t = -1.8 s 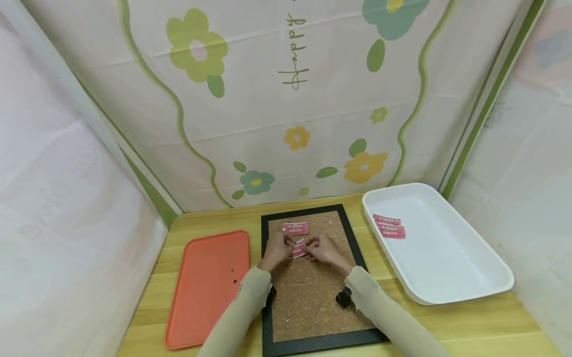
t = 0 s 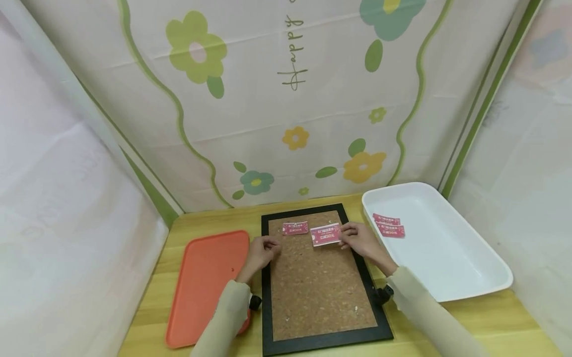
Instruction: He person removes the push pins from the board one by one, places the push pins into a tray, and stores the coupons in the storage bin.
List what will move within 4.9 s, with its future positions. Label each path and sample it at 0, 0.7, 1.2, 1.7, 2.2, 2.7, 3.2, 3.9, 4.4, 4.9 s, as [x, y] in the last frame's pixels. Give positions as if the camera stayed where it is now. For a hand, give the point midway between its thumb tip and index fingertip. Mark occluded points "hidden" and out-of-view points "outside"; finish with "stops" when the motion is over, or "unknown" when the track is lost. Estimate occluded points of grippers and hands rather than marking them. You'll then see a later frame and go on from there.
pink coupon: [326, 235] [362, 223] [382, 219] [393, 221] [394, 229] [396, 233] stops
small push pin: [280, 245] [265, 248] [249, 253] [241, 254] [235, 258] [233, 260] [232, 263] stops
left hand: [278, 249] [264, 253] [248, 255] [237, 257] [234, 260] [230, 262] [229, 265] [230, 266] [227, 257] [239, 240]
right hand: [340, 234] [377, 225] [399, 220] [414, 224] [410, 231] [411, 236] [412, 241] [416, 236] [408, 221] [386, 208]

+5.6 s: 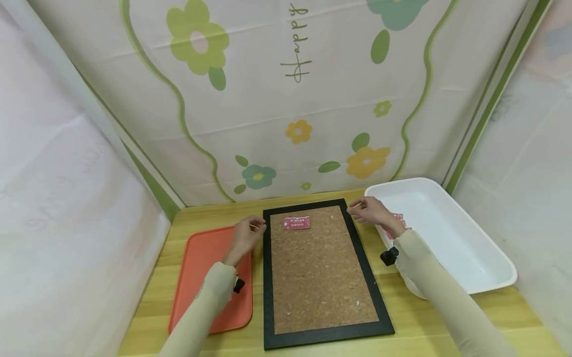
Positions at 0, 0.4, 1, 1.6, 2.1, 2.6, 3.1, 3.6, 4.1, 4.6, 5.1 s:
left hand: [265, 227] [274, 224] [285, 222] [293, 223] stops
right hand: [350, 209] [337, 216] [324, 222] [313, 226] [309, 225] [307, 225] [305, 226] [307, 227] stops

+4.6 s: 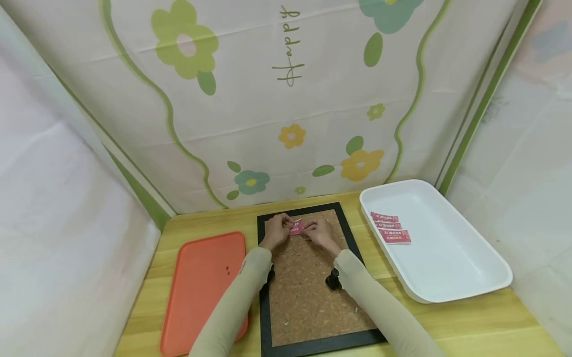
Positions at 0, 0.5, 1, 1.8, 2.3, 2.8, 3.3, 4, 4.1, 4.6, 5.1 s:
pink coupon: [296, 228] [297, 227] [303, 228] [326, 219] [351, 219] [377, 214] [394, 221] [401, 237] [400, 238] [400, 242] [401, 244]
small push pin: hidden [290, 224] [284, 225] [277, 225] [267, 230] [255, 238] [242, 247] [236, 253] [236, 254] [232, 262] [229, 266]
left hand: [292, 227] [290, 226] [285, 228] [279, 229] [268, 233] [255, 240] [242, 250] [233, 257] [232, 257] [230, 265] [228, 269]
right hand: [302, 231] [306, 231] [317, 231] [341, 221] [367, 221] [395, 217] [413, 223] [420, 238] [420, 240] [418, 244] [417, 245]

